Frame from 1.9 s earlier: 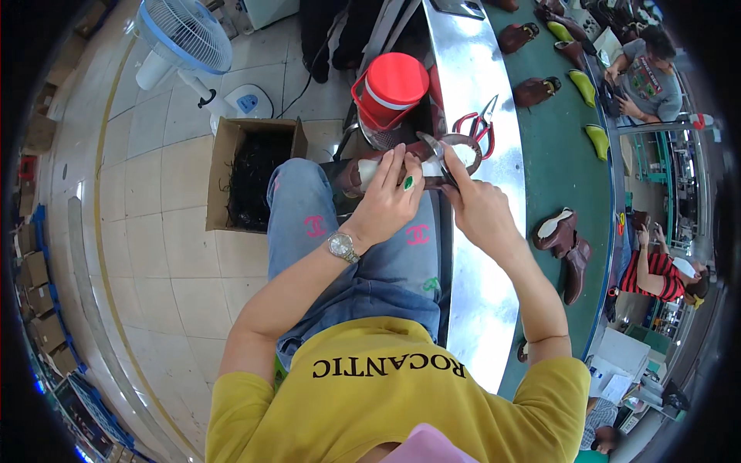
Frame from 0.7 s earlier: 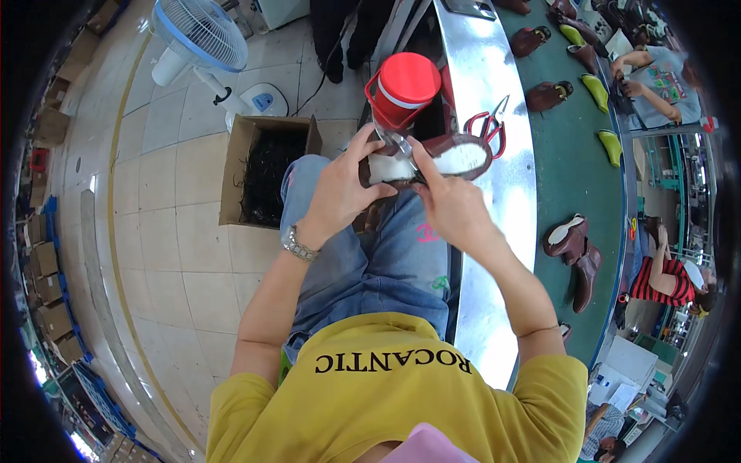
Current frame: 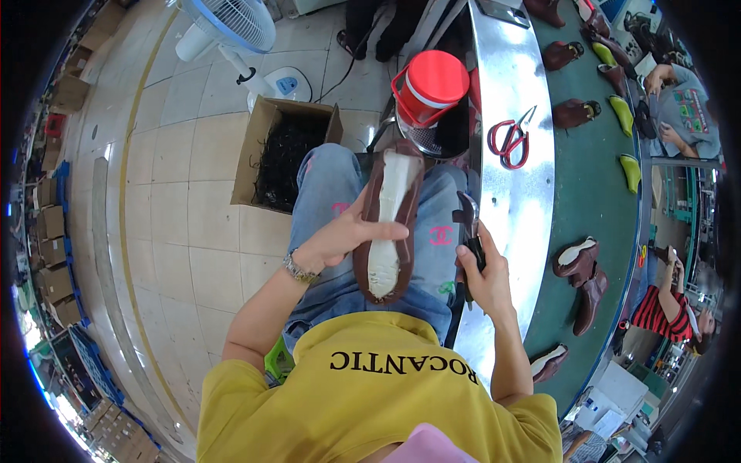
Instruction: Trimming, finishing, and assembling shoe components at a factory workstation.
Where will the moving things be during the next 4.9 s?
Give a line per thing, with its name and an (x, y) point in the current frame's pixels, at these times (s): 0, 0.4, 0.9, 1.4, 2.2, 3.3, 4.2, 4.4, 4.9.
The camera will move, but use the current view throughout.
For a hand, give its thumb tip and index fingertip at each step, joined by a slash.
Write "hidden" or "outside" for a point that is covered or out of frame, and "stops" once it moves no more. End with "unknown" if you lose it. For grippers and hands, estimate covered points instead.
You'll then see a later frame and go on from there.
brown leather boot with white insole: (389, 222) (397, 231) (386, 240) (455, 219) (582, 227) stops
brown leather boot with white insole: (574, 112) (574, 112) (574, 112) (574, 112) (574, 112) (479, 256) (358, 207) (382, 216) (390, 212)
green-handled lasting pliers: (470, 241) (461, 260) (506, 251) (539, 252) (539, 252) (539, 252) (514, 247) (506, 250) (465, 221)
thin black strap: hidden hidden hidden hidden hidden hidden (333, 197) (382, 191) (394, 181)
left hand: (404, 234)/(392, 179) (387, 280)/(380, 188) (385, 290)/(376, 199) (456, 270)/(455, 196) (374, 226)/(388, 212) (447, 287)/(488, 210) (359, 206)/(349, 182) (401, 198)/(389, 173) (408, 188)/(392, 164)
right hand: (465, 247)/(472, 221) (470, 260)/(464, 249) (497, 265)/(514, 247) (487, 273)/(519, 234) (571, 175)/(593, 167) (563, 197)/(558, 198) (508, 253)/(525, 243) (512, 245)/(511, 235) (465, 227)/(466, 189)

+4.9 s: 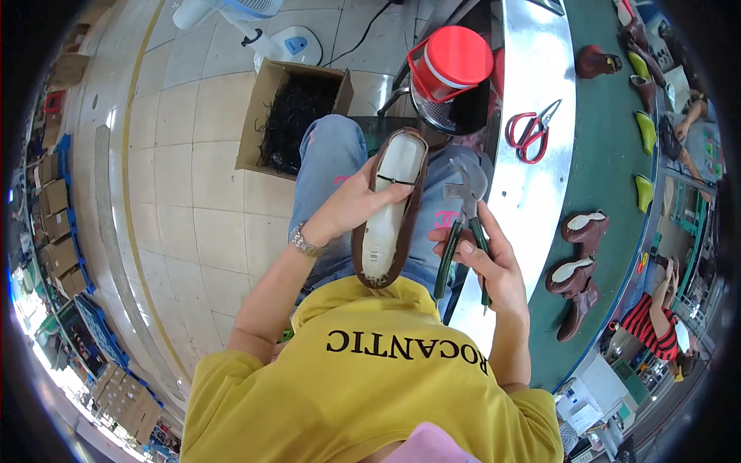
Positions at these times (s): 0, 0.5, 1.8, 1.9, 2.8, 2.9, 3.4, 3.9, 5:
brown leather boot with white insole: (390, 208) (407, 216) (402, 211) (402, 210) (392, 208) (400, 206) (398, 229) (403, 218) (394, 217)
green-handled lasting pliers: (465, 226) (441, 204) (461, 172) (473, 143) (452, 156) (485, 182) (438, 259) (459, 276) (442, 271)
thin black strap: (396, 181) (407, 194) (409, 191) (409, 191) (397, 182) (403, 206) hidden hidden hidden
left hand: (409, 193)/(395, 158) (406, 152)/(408, 126) (404, 144)/(402, 123) (403, 144)/(402, 124) (405, 225)/(399, 174) (403, 248)/(395, 168) (385, 257)/(398, 174) (430, 215)/(423, 183) (418, 218)/(417, 192)
right hand: (463, 245)/(470, 198) (441, 210)/(435, 179) (467, 199)/(467, 135) (452, 182)/(456, 117) (448, 185)/(459, 121) (450, 219)/(474, 156) (406, 283)/(422, 244) (458, 306)/(459, 261) (453, 292)/(459, 267)

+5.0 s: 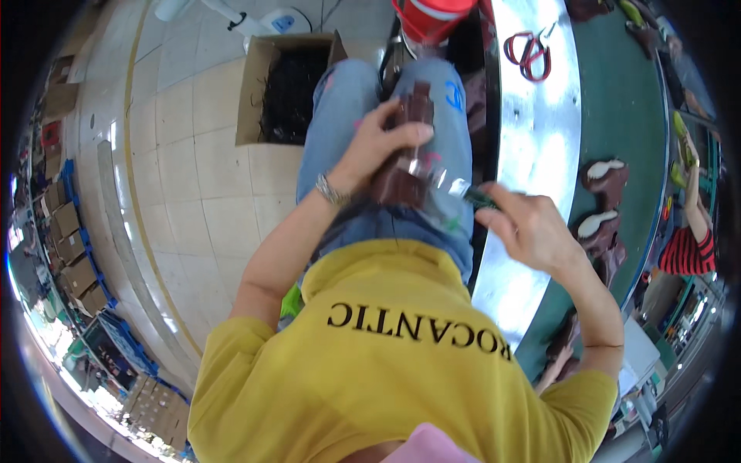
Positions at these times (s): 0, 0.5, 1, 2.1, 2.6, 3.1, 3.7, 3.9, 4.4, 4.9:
brown leather boot with white insole: (404, 150) (401, 168) (408, 160) (413, 151) (410, 151) (416, 149) (420, 144) (419, 142) (420, 144) (410, 152)
green-handled lasting pliers: (465, 190) (530, 185) (534, 178) stops
left hand: (429, 133)/(425, 115) (394, 214)/(413, 118) (419, 206)/(409, 123) (433, 175)/(420, 125) (419, 194)/(405, 113) (434, 196)/(409, 114) (439, 191)/(412, 112) (433, 182)/(409, 106) (438, 178)/(409, 105) (404, 153)/(401, 104)
right hand: (482, 218)/(485, 189) (516, 202)/(538, 179) (408, 216)/(436, 165) (408, 211)/(438, 162) (409, 208)/(437, 157) (413, 201)/(446, 156) (418, 196)/(447, 156) (419, 198)/(449, 154) (410, 198)/(444, 165) (411, 217)/(436, 168)

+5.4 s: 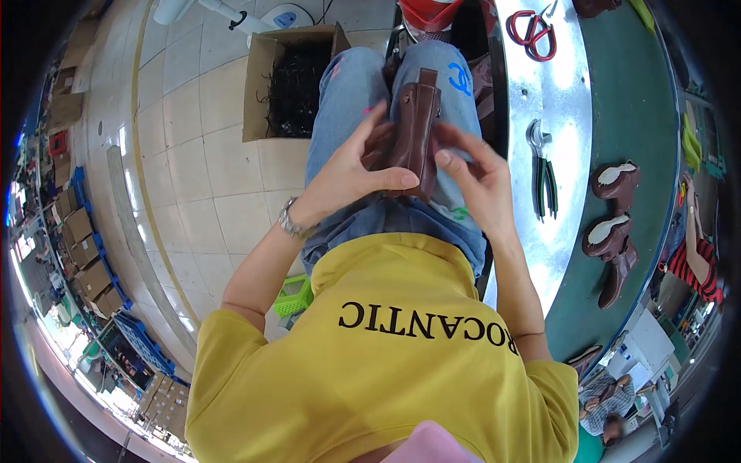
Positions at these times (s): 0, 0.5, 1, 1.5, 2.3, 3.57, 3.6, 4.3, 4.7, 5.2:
brown leather boot with white insole: (413, 139) (404, 145) (416, 134) (430, 143) (416, 146) (410, 133) (409, 134) (412, 123) (406, 123) (406, 127)
left hand: (414, 183)/(394, 109) (403, 198)/(391, 178) (418, 192)/(391, 172) (431, 207)/(402, 136) (421, 209)/(411, 123) (410, 181)/(397, 135) (409, 179)/(399, 140) (397, 176)/(396, 126) (403, 151)/(400, 121) (410, 180)/(405, 145)
right hand: (435, 162)/(443, 126) (386, 135)/(396, 101) (403, 125)/(413, 97) (436, 89)/(418, 84) (434, 145)/(429, 92) (412, 87)/(412, 101) (407, 86)/(412, 103) (436, 73)/(422, 74) (416, 87)/(413, 90) (394, 82)/(402, 92)

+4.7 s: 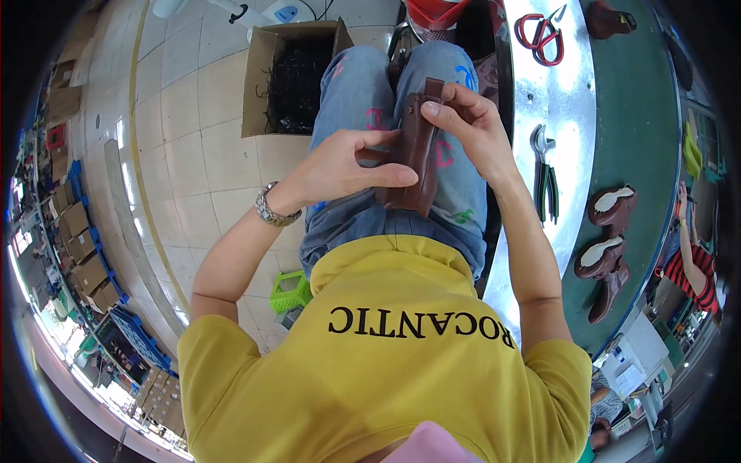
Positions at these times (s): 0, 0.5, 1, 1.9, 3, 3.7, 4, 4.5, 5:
brown leather boot with white insole: (415, 150) (414, 154) (421, 141) (350, 98) (403, 85) (383, 67) stops
green-handled lasting pliers: (544, 171) (544, 171) (544, 171) (544, 171) (544, 171) (544, 171) (544, 171) (540, 166) (466, 89)
red-handled scissors: (542, 35) (542, 35) (541, 29) (539, 17) (410, 45) (531, 44) (542, 38) (528, 21) (528, 21)
thin black strap: hidden hidden hidden (325, 79) (402, 57) (394, 33) (348, 6) hidden hidden
left hand: (411, 179)/(406, 140) (416, 205)/(410, 164) (409, 216)/(400, 117) (339, 94)/(346, 88) (380, 74)/(377, 66) (382, 43)/(376, 33) (340, 15)/(336, 13) (245, 29)/(224, 26) (372, 77)/(365, 93)
right hand: (426, 109)/(422, 110) (404, 102)/(410, 112) (424, 81)/(426, 100) (535, 40)/(549, 43) (497, 128)/(450, 198) (528, 78)/(539, 86) (550, 92)/(563, 81) (544, 149)/(541, 142) (472, 107)/(439, 57)

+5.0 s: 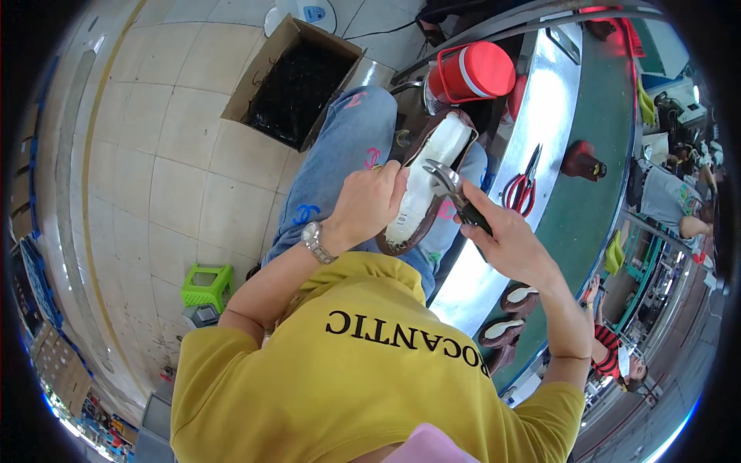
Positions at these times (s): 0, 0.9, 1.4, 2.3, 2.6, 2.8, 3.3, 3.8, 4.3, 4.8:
brown leather boot with white insole: (426, 181) (424, 182) (419, 184) (423, 179) (425, 177) (421, 179) (427, 176) (419, 177) (421, 178) (451, 185)
green-handled lasting pliers: (462, 205) (482, 140) (465, 158) (451, 175) (435, 186) (432, 198) (413, 217) (398, 234) (442, 182) (540, 160)
left hand: (408, 175)/(394, 182) (435, 158)/(434, 136) (434, 157)/(435, 140) (416, 176)/(412, 152) (418, 195)/(410, 150) (402, 229)/(405, 211) (400, 233)/(402, 218) (388, 235)/(394, 217) (398, 242)/(401, 220) (419, 265)/(408, 240)
right hand: (467, 232)/(461, 182) (478, 175)/(472, 111) (473, 174)/(452, 128) (454, 196)/(449, 141) (442, 210)/(432, 157) (442, 217)/(422, 166) (428, 240)/(401, 193) (420, 246)/(394, 207) (443, 202)/(426, 151) (517, 179)/(548, 128)

